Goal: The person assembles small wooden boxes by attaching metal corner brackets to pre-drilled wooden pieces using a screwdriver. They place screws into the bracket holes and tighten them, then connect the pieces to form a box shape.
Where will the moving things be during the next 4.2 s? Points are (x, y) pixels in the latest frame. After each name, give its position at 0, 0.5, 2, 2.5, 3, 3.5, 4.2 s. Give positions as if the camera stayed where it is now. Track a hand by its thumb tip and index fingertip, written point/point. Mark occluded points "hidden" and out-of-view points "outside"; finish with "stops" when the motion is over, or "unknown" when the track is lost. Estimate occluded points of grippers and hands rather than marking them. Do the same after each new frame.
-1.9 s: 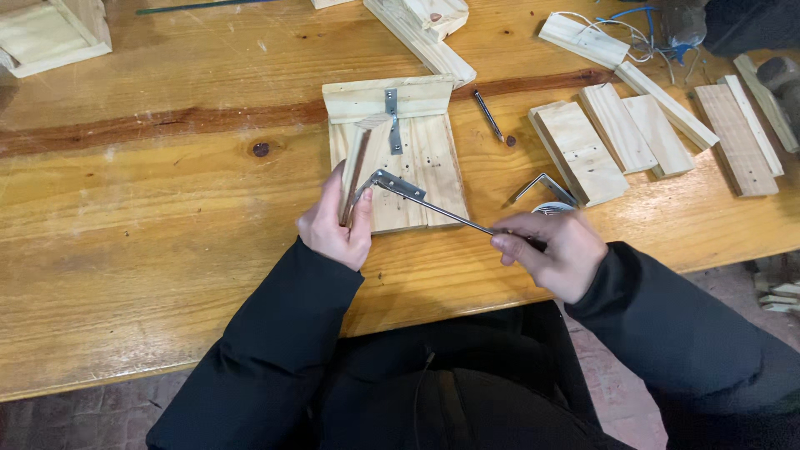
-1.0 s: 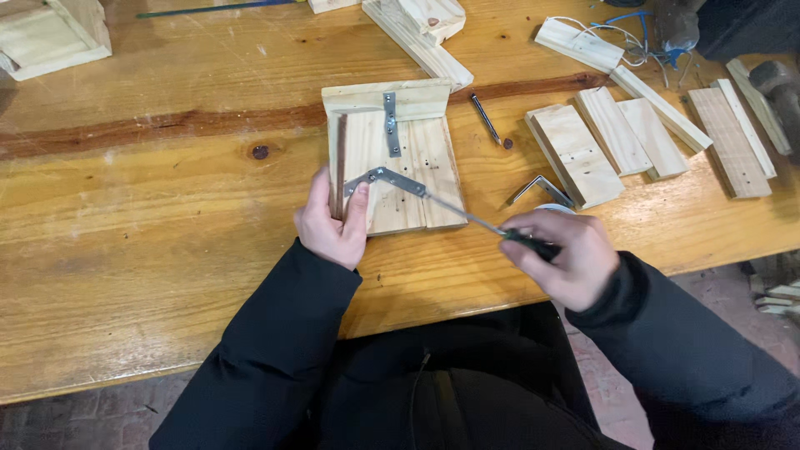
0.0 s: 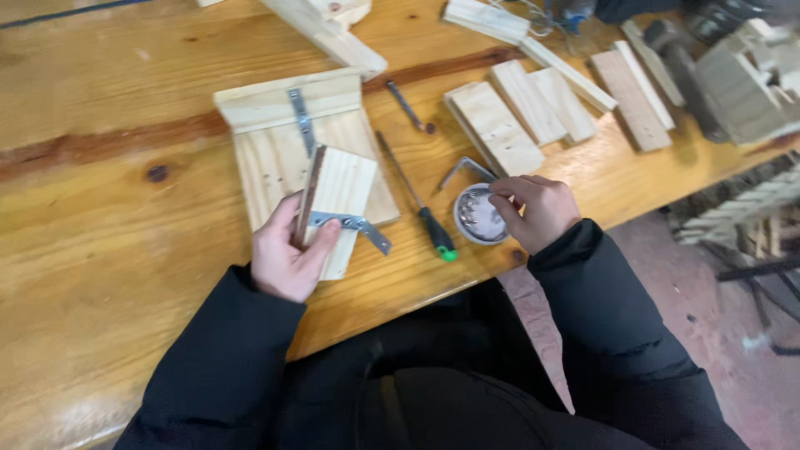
small wooden board with metal bracket: (338, 206) (360, 202) (365, 197) (365, 196) (360, 196) (360, 195) (300, 182)
small metal screw: hidden hidden hidden (351, 224) (344, 227) (346, 227) (298, 211)
left hand: (336, 221)/(326, 190) (356, 216)/(349, 190) (358, 239)/(352, 202) (353, 239)/(349, 199) (355, 232)/(344, 195) (350, 235)/(342, 197) (302, 208)/(285, 177)
right hand: (500, 194)/(493, 189) (496, 215)/(498, 208) (351, 236)/(353, 235) (350, 226)/(361, 230) (351, 233)/(355, 233) (347, 227)/(366, 236) (420, 232)/(427, 208)

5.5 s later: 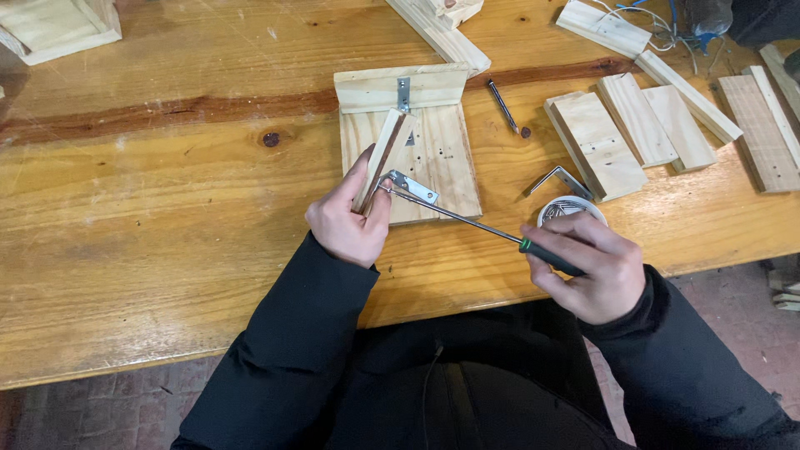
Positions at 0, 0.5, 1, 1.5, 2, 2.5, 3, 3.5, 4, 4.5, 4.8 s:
right hand: (525, 249)/(522, 236) (522, 245)/(542, 241) (520, 243)/(536, 240) (515, 242)/(532, 236) (510, 240)/(533, 238) (517, 241)/(529, 238) (516, 244)/(519, 233) (515, 254)/(508, 242) (519, 247)/(515, 238) (515, 257)/(497, 245) (511, 246)/(518, 231)

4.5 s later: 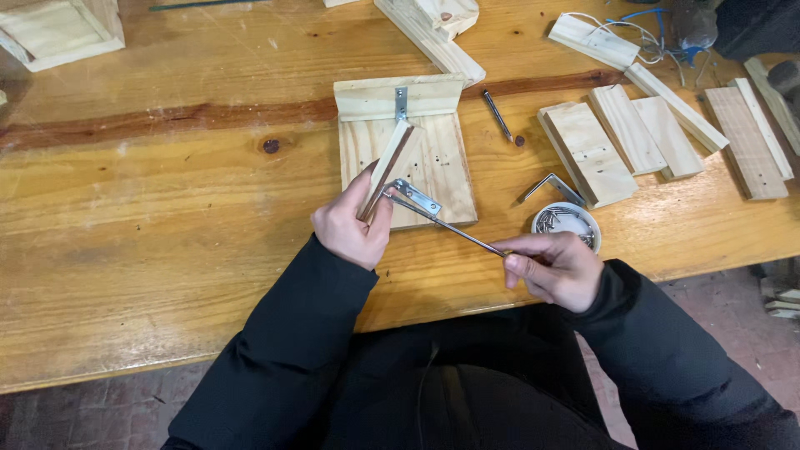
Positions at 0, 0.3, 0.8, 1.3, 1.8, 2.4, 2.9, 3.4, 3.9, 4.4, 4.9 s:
green and black screwdriver: (496, 251) (502, 241) (501, 243) (498, 243) (497, 246) (525, 216) (499, 203) (484, 156) stops
small wooden board with metal bracket: (388, 170) (383, 170) (384, 170) (380, 170) (382, 171) (382, 163) (402, 179) (435, 210) (434, 226) (495, 182) (516, 153)
left hand: (390, 194)/(384, 165) (384, 193)/(376, 166) (382, 193)/(376, 165) (384, 194)/(377, 167) (381, 195)/(374, 170) (381, 186)/(370, 161) (402, 197)/(391, 184) (430, 226)/(427, 211) (448, 232)/(441, 224) (415, 224)/(391, 169) (420, 228)/(402, 182)
right hand: (511, 261)/(493, 249) (506, 250)/(514, 235) (500, 250)/(509, 239) (499, 255)/(499, 237) (495, 254)/(496, 239) (537, 236)/(530, 217) (499, 217)/(507, 209) (473, 215)/(471, 194) (444, 217)/(447, 213) (508, 199)/(520, 175) (535, 170)/(551, 135)

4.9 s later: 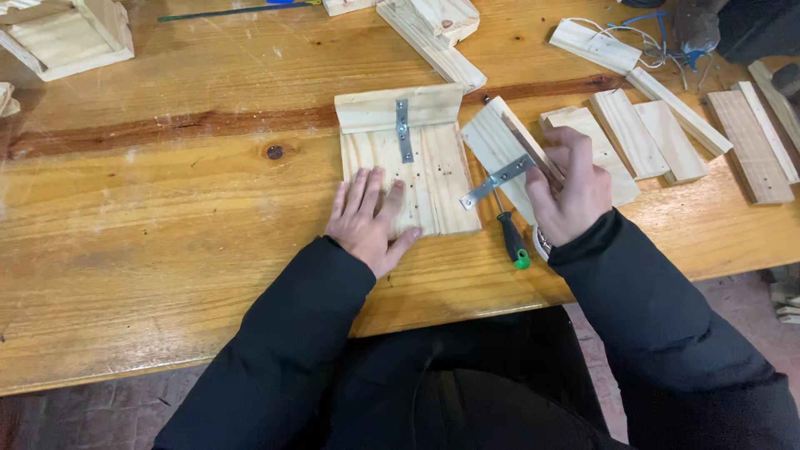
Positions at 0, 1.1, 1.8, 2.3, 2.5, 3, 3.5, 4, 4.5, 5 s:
small wooden board with metal bracket: (512, 156) (472, 199) stops
wooden box base with attached side: (408, 162) (406, 206) (404, 204) (405, 204) (414, 200) (453, 189) stops
left hand: (418, 232)/(400, 185) (426, 249)/(416, 227) (422, 247)/(417, 226) (423, 245)/(417, 227) stops
right hand: (531, 173)/(546, 139) (477, 229)/(470, 188) (473, 225)/(467, 188) (468, 223)/(468, 182) (530, 199)/(523, 188) (552, 246)/(553, 241) (554, 241)/(553, 238) (544, 242)/(543, 240) (542, 244)/(540, 241) (562, 220)/(550, 213)

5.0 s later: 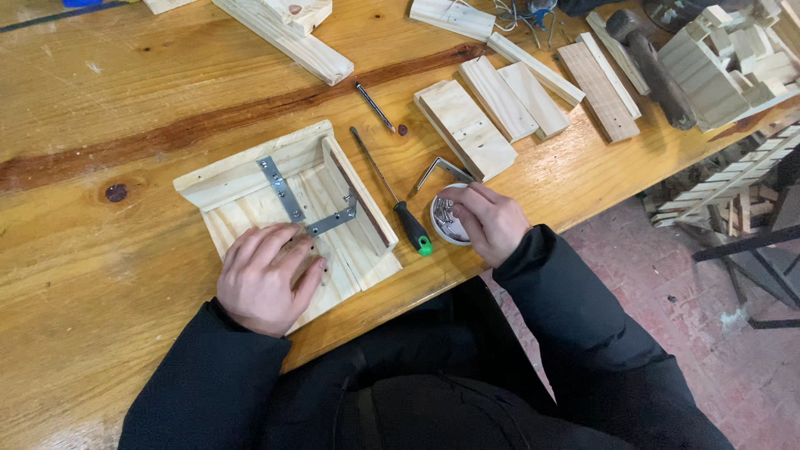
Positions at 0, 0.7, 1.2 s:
small metal screw: (444, 200) (321, 201) hidden
right hand: (452, 202)/(440, 196) (316, 203)/(315, 203) (330, 201)/(345, 208)

